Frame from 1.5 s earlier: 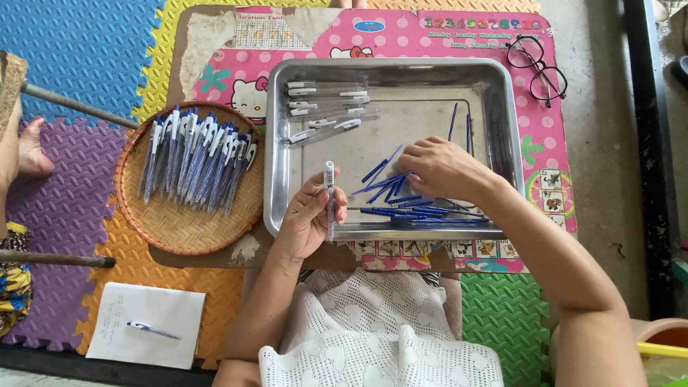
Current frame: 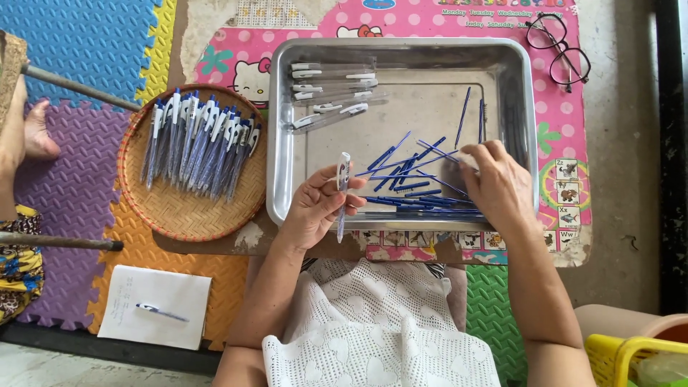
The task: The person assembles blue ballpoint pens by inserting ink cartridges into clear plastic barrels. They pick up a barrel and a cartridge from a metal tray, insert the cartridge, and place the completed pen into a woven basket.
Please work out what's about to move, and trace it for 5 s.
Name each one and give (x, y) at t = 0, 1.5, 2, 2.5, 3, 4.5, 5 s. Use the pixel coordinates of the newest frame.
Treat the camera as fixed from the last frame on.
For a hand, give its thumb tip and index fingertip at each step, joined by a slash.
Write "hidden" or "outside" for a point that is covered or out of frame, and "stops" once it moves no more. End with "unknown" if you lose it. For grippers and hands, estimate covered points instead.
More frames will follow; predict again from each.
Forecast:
clear pen barrel with white clip: (342, 197) (345, 197) (372, 211) (381, 232) (398, 242) (419, 238) (415, 202)
dark blue pen plunger tube: hidden (426, 187) (409, 218) (454, 195) (460, 203) (450, 200) hidden
left hand: (342, 198)/(347, 165) (344, 198)/(350, 167) (373, 213)/(380, 187) (384, 236)/(396, 208) (400, 257)/(416, 227) (412, 262)/(440, 237) (407, 221)/(420, 197)
right hand: (463, 166)/(463, 151) (419, 191)/(424, 183) (405, 225)/(401, 216) (486, 188)/(463, 181) (481, 194)/(457, 186) (456, 191)/(427, 193) (399, 209)/(389, 191)

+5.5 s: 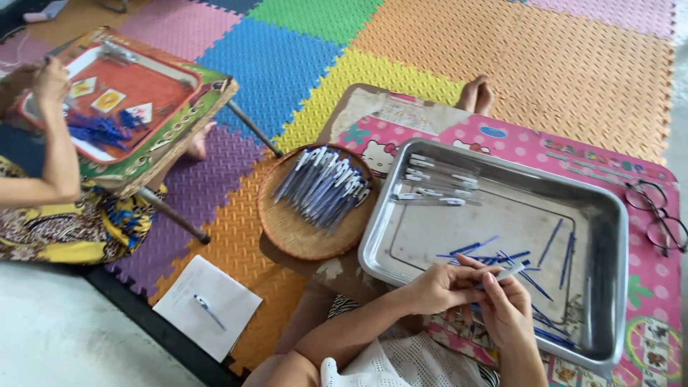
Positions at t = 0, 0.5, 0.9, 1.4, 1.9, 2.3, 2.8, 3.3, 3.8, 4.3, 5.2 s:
clear pen barrel with white clip: (497, 278) (494, 290) (497, 285) (333, 200) (287, 197) (287, 193) (283, 202) stops
clear pen barrel with white clip: hidden hidden hidden hidden hidden hidden hidden hidden (509, 308) (488, 344) (466, 245)
left hand: (483, 298)/(501, 269) (478, 305)/(498, 281) (480, 300)/(495, 285) (340, 214)/(345, 211) (283, 206)/(278, 191) (278, 205)/(276, 189) (411, 204)/(419, 197) (456, 197)/(473, 194) (475, 300)/(469, 292) (436, 364)/(463, 357) (465, 257)/(469, 257)
right hand: (489, 277)/(480, 286) (532, 271)/(495, 288) (495, 277)/(485, 270) (507, 279)/(498, 254) (498, 279)/(492, 252) (534, 301)/(530, 279) (571, 312)/(569, 299) (567, 315)/(562, 302) (544, 331)/(530, 307) (530, 338)/(507, 331) (551, 293)/(545, 265)

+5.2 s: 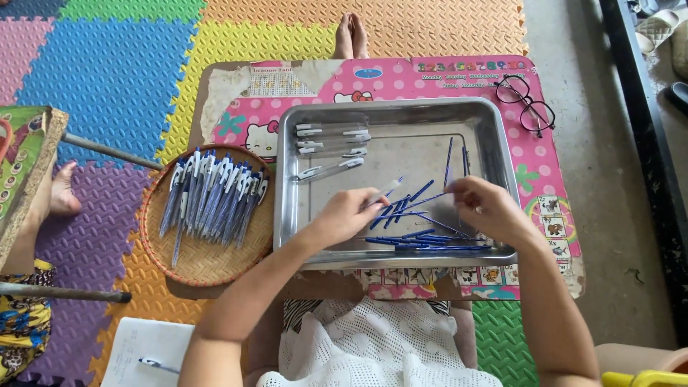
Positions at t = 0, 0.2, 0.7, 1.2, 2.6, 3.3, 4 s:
clear pen barrel with white clip: (376, 199) (411, 205) (434, 213) (401, 222) (350, 234) (364, 260) (375, 278)
thin blue ink cartridge: (427, 200) (498, 210) (556, 218) (541, 219) (406, 237) (441, 226) (445, 241)
left hand: (379, 211)/(383, 208) (410, 217)/(410, 216) (436, 221)/(431, 216) (420, 233)/(419, 227) (380, 242)/(362, 246) (373, 268)/(378, 234) (379, 285)/(395, 255)
right hand: (461, 211)/(449, 188) (488, 223)/(485, 207) (552, 223)/(557, 212) (533, 224)/(536, 217) (412, 231)/(395, 234) (445, 221)/(431, 219) (449, 241)/(436, 237)

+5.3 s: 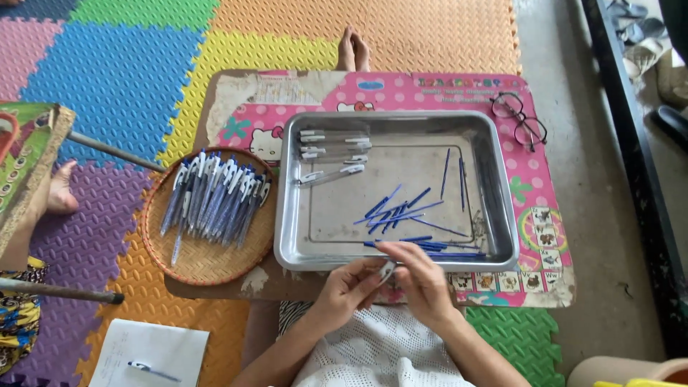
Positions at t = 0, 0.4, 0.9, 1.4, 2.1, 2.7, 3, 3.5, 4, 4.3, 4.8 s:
clear pen barrel with white clip: (380, 278) (320, 237) (317, 240) (369, 240) (379, 257) (388, 257) (399, 259) (420, 270) (421, 263) (421, 264) (408, 252)
dark blue pen plunger tube: hidden hidden (423, 201) (407, 234) (437, 234) (422, 242) (428, 231) (446, 244) (447, 234) (446, 235) (430, 232)
left hand: (379, 281)/(392, 264) (316, 224)/(326, 207) (313, 226)/(325, 209) (381, 251)/(386, 235) (380, 265)/(387, 249) (390, 263)/(392, 250) (394, 280)/(405, 256) (414, 290)/(424, 274) (414, 294)/(429, 276) (415, 293)/(429, 271) (402, 269)/(405, 263)
right hand: (397, 269)/(384, 246) (449, 229)/(437, 215) (429, 205)/(425, 201) (419, 233)/(407, 227) (451, 233)/(442, 227) (416, 240)/(404, 238) (432, 237)/(429, 217) (453, 243)/(442, 239) (454, 228)/(445, 226) (450, 239)/(439, 233) (394, 255)/(390, 239)

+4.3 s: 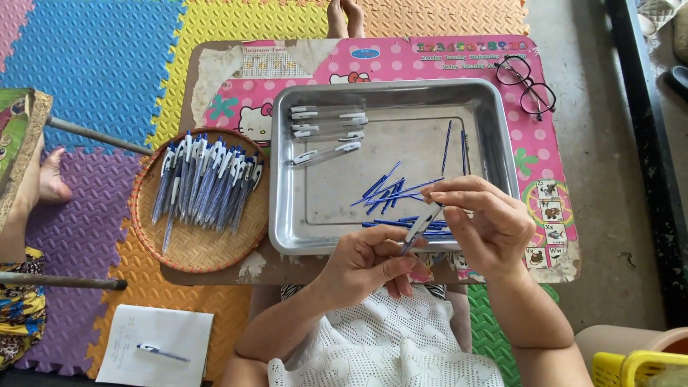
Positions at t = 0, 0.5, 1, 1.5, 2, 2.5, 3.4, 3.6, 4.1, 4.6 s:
clear pen barrel with white clip: (415, 235) (405, 222) (403, 241) (328, 233) (170, 197) (161, 195) (160, 211) stops
dark blue pen plunger tube: (441, 204) (426, 202) hidden hidden hidden hidden hidden hidden hidden hidden
thin blue ink cartridge: (409, 189) (409, 189) (409, 189) (409, 189) (409, 189) (409, 189) (409, 189) (409, 189) (421, 195) (574, 229)
left hand: (410, 265)/(424, 243) (397, 241)/(400, 234) (388, 259)/(396, 230) (333, 237)/(337, 221) (167, 207)/(157, 197) (181, 196)/(164, 180) (379, 198)/(388, 185) (375, 193)/(379, 185) (404, 200)/(399, 198) (453, 216)/(455, 208)
right hand: (446, 208)/(433, 202) (387, 227)/(383, 211) (427, 223)/(390, 235) (398, 238)/(401, 180) (454, 196)/(466, 164) (459, 215)/(466, 201) (441, 231)/(439, 222) (461, 226)/(457, 215) (480, 225)/(476, 213) (605, 232)/(594, 223)

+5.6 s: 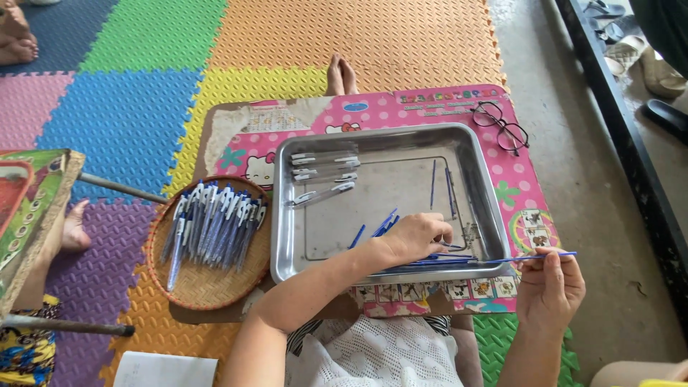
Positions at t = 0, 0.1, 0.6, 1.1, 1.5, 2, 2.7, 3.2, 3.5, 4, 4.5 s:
thin blue ink cartridge: (525, 258) (522, 257) (517, 252) (485, 265) (468, 264) (461, 254) (480, 247) (471, 244) (457, 240) (457, 241) (442, 252)
clear pen barrel with white clip: (327, 195) (327, 195) (327, 195) (327, 195) (327, 195) (327, 195) (329, 192) (339, 186) (362, 216) (368, 236) (368, 275)
left hand: (447, 254)/(447, 245) (441, 254)/(441, 244) (436, 239)/(440, 232) (406, 271)/(405, 246) (412, 273)/(414, 259) (378, 220)/(379, 213) (344, 204)/(343, 199) (316, 196)/(341, 181) (349, 225)/(361, 209) (348, 241)/(370, 228) (360, 282)/(379, 266)
right hand: (553, 256)/(543, 251) (547, 256)/(537, 249) (539, 254)/(529, 243) (504, 269)/(503, 257) (484, 266)/(481, 258) (486, 259)/(479, 249) (505, 259)/(497, 247) (505, 253)/(497, 244) (481, 246)/(472, 237) (483, 246)/(479, 241) (463, 245)/(442, 245)

